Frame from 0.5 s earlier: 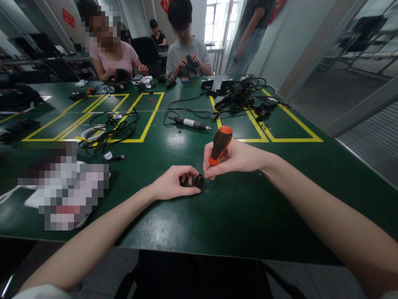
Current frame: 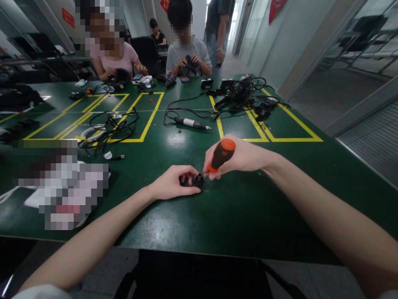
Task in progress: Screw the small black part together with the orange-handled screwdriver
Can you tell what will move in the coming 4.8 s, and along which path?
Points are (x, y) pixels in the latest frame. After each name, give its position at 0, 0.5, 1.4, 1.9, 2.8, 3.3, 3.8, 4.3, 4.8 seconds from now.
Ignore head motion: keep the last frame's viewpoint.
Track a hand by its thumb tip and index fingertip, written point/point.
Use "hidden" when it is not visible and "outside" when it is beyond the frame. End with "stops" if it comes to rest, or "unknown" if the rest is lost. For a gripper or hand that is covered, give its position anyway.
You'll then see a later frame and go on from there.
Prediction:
orange-handled screwdriver: (220, 157) (214, 147) (222, 150) (219, 149) (228, 151) (229, 151) (221, 150) (227, 154) (215, 148)
right hand: (221, 184)/(220, 177) (220, 179)/(216, 178) (221, 176)/(213, 171) (220, 176)/(213, 170) (216, 174)/(215, 171) (215, 173)/(214, 172) stops

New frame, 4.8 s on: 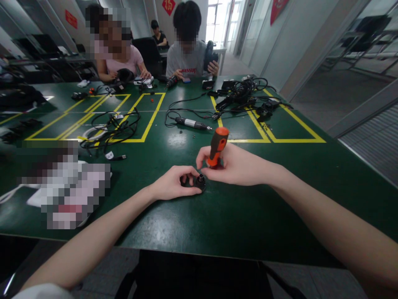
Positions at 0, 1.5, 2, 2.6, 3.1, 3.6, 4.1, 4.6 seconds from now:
orange-handled screwdriver: (216, 149) (216, 149) (218, 152) (222, 153) (219, 154) (225, 154) (215, 151) (223, 149)
right hand: (218, 176)/(214, 174) (218, 176)/(214, 176) (220, 177)/(215, 177) (220, 177)/(215, 175) (222, 180)/(222, 175) (224, 182)/(224, 177) (216, 178)/(217, 171) (223, 169)/(223, 173)

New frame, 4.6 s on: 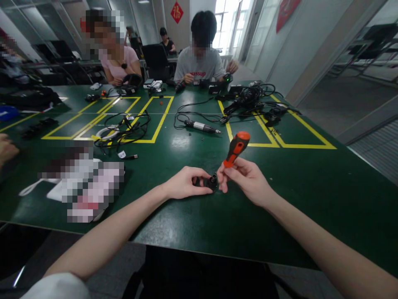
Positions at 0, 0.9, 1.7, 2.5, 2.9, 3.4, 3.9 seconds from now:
orange-handled screwdriver: (235, 150) (239, 163) (230, 159) (239, 155) (242, 158) (237, 155) (242, 150)
right hand: (236, 170)/(234, 174) (233, 177)/(235, 179) (236, 175)/(232, 182) (235, 173)/(237, 176) (236, 176)/(234, 172) (237, 173)/(236, 174) (239, 170)/(234, 169)

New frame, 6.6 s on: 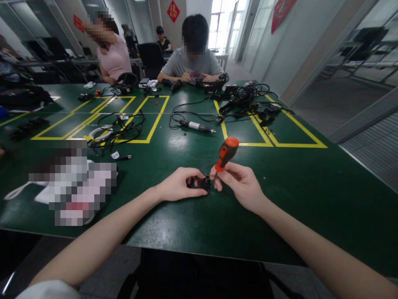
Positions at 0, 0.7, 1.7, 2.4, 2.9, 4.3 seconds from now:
orange-handled screwdriver: (225, 156) (227, 152) (226, 168) (235, 158) (230, 155) (229, 152)
right hand: (229, 173)/(227, 181) (231, 171)/(227, 177) (225, 180)/(228, 181) (226, 176)/(230, 179) (229, 174)/(229, 173) (228, 170)/(230, 172)

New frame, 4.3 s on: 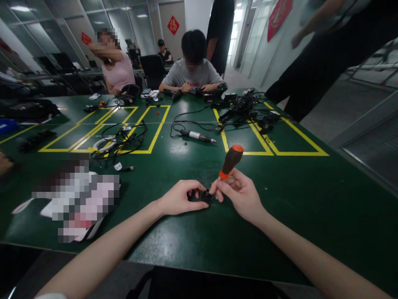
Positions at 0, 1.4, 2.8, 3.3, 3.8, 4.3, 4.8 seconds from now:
orange-handled screwdriver: (229, 164) (238, 169) (216, 170) (233, 171) (230, 168) (236, 173) (234, 160)
left hand: (221, 207)/(218, 198) (220, 210)/(223, 199) (220, 199)/(221, 194) (222, 197)/(220, 193) (223, 201)/(216, 197) stops

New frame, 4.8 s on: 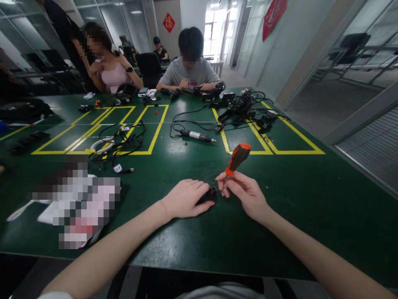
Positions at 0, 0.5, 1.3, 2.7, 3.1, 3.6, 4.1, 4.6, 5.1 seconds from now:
orange-handled screwdriver: (236, 161) (239, 167) (232, 165) (234, 170) (235, 177) (238, 173) (238, 177) (233, 164) (232, 170)
right hand: (237, 181)/(230, 183) (232, 184)/(235, 184) (236, 182)/(232, 189) (236, 184)/(232, 189) (232, 189)/(232, 191) (231, 189)/(233, 191) (233, 191)/(230, 188) (237, 182)/(231, 186) (234, 185)/(234, 192)

